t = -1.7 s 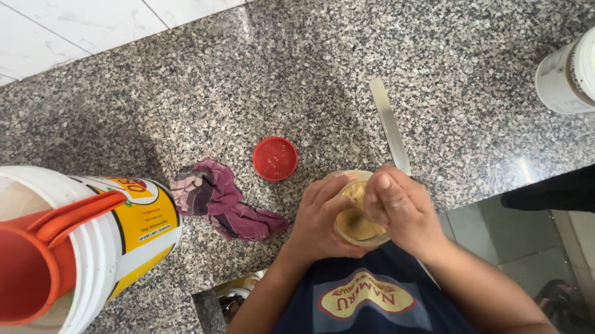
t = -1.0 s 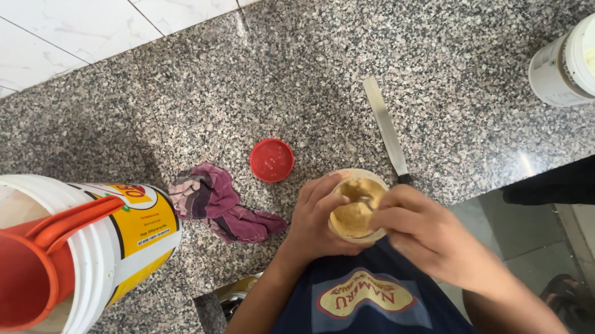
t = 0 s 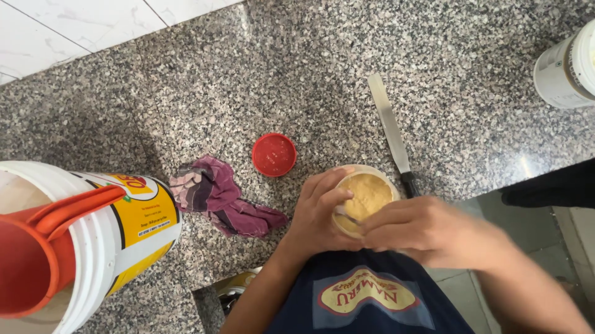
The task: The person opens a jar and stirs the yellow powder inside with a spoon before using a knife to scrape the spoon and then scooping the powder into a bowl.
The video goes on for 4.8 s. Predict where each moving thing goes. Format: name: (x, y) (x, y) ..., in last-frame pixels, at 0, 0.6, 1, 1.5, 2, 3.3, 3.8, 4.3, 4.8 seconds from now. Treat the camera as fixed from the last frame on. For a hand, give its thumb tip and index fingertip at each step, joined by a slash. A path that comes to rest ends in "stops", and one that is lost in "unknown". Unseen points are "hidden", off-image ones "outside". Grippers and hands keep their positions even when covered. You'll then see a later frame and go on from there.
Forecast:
metal spoon: (356, 223) (369, 188) (379, 191) (373, 210) (376, 191) (378, 211) (384, 197) (380, 213) (371, 227)
right hand: (386, 249)/(374, 239) (380, 209)/(380, 198) (408, 202)/(402, 186) (397, 237)/(388, 224) (389, 223)/(377, 207) (401, 226)/(392, 212) (403, 223)/(392, 211) (398, 236)/(393, 223) (394, 239)/(396, 234)

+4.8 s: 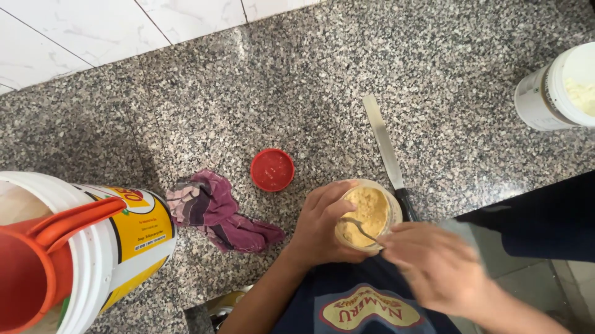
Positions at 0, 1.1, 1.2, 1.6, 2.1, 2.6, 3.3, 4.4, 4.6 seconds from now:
metal spoon: (370, 237) (361, 236) (366, 230) (380, 234) (384, 209) (372, 238) hidden (357, 221) (359, 220)
right hand: (392, 248)/(394, 242) (359, 288)/(359, 273) (364, 279)/(361, 263) (385, 295)/(382, 277) (382, 251)/(389, 243) (378, 233)/(386, 226) (358, 237)/(357, 227) (349, 268)/(341, 258) (348, 273)/(340, 259)

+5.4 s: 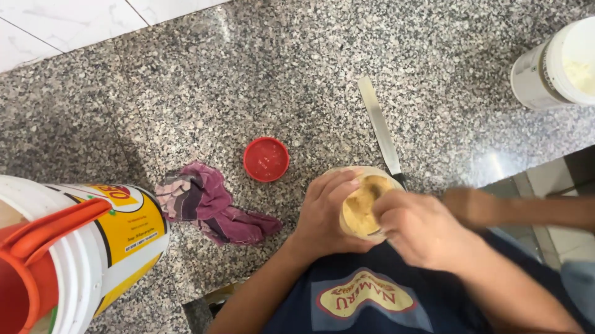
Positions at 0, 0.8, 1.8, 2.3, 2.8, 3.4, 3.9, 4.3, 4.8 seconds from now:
metal spoon: (378, 195) (378, 190) hidden hidden hidden (385, 202) (391, 199) (399, 206) (403, 207)
right hand: (383, 224)/(387, 219) (394, 215)/(397, 211) (374, 201)/(386, 188) (381, 200)/(393, 188) (386, 200)/(397, 186) (398, 196)/(412, 189) (404, 198)/(418, 191) (401, 268)/(403, 252) (398, 267)/(397, 251)

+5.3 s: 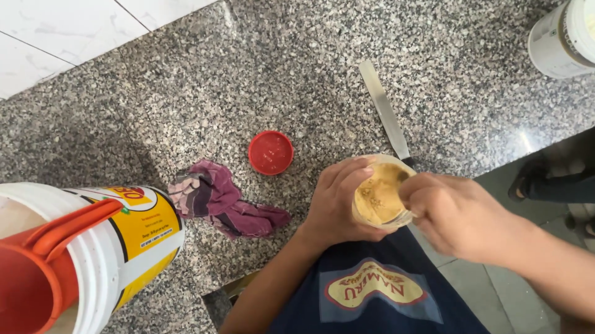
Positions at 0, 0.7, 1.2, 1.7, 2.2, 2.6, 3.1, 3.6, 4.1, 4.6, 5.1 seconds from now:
clear plastic jar of yellow powder: (378, 190) (376, 193) (375, 194) (380, 183) (367, 159) (368, 156) (369, 158) (370, 156) (373, 157) (370, 148) (375, 147)
metal spoon: (404, 180) (390, 187) (382, 180) (393, 183) (416, 185) (400, 190) (406, 194) (410, 188) (385, 202) (411, 169) (415, 179)
left hand: (391, 226)/(367, 173) (390, 225)/(366, 176) (387, 229)/(366, 172) (382, 218)/(385, 153) (381, 202)/(401, 149) (380, 203)/(393, 149) (380, 210)/(398, 156) (381, 207)/(397, 158) (383, 202)/(391, 156) (372, 188)/(378, 129) (382, 185)/(390, 130)
right hand: (413, 215)/(423, 207) (427, 225)/(430, 230) (418, 216)/(398, 210) (427, 213)/(403, 189) (425, 200)/(426, 193) (416, 198)/(408, 195) (413, 213)/(413, 199) (420, 199)/(418, 182) (395, 210)/(386, 206) (428, 208)/(433, 187) (436, 231)/(436, 203)

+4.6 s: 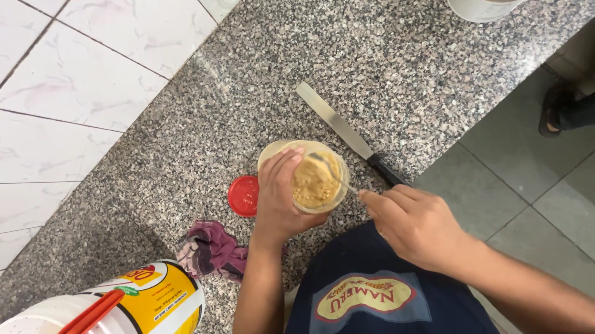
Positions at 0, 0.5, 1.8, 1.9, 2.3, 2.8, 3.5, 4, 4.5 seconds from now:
metal spoon: (343, 183) (350, 191) (354, 201) (355, 195) (363, 196) (355, 190) (354, 194) (348, 191) (331, 201)
left hand: (329, 207)/(298, 159) (337, 202)/(310, 156) (347, 201)/(325, 160) (349, 205)/(326, 160) (343, 201)/(320, 159) (342, 200)/(320, 159) (341, 204)/(317, 161) (335, 205)/(306, 161) (329, 203)/(298, 160)
right hand: (374, 214)/(367, 194) (387, 235)/(373, 209) (376, 242)/(369, 230) (373, 234)/(370, 227) (380, 235)/(378, 229) (378, 231)/(376, 225) (377, 241)/(373, 231) (372, 234)/(374, 230) (352, 240)/(349, 232)

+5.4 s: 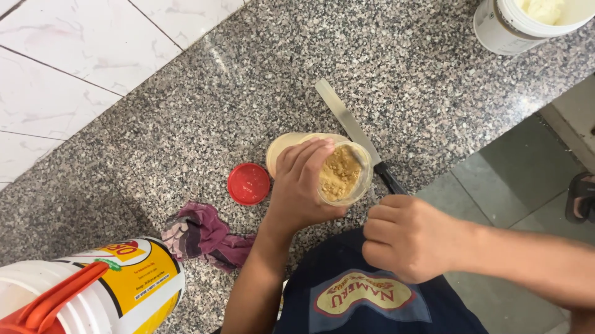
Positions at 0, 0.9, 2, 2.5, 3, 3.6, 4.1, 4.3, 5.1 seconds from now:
metal spoon: (370, 186) (367, 191) (352, 190) (362, 190) (365, 194) (333, 181) (348, 177) (346, 175) (352, 193)
left hand: (349, 197)/(329, 147) (352, 192)/(332, 149) (348, 195)/(328, 147) (351, 196)/(329, 150) (353, 195)/(329, 151) (344, 195)/(322, 153) (340, 203)/(313, 150) (339, 198)/(311, 150) (339, 203)/(315, 152)
right hand: (389, 267)/(391, 252) (381, 261)/(387, 245) (377, 254)/(380, 242) (372, 258)/(376, 245) (364, 254)/(367, 245) (352, 243)/(359, 234) (367, 209)/(353, 192) (373, 211)/(357, 184) (363, 205)/(364, 196)

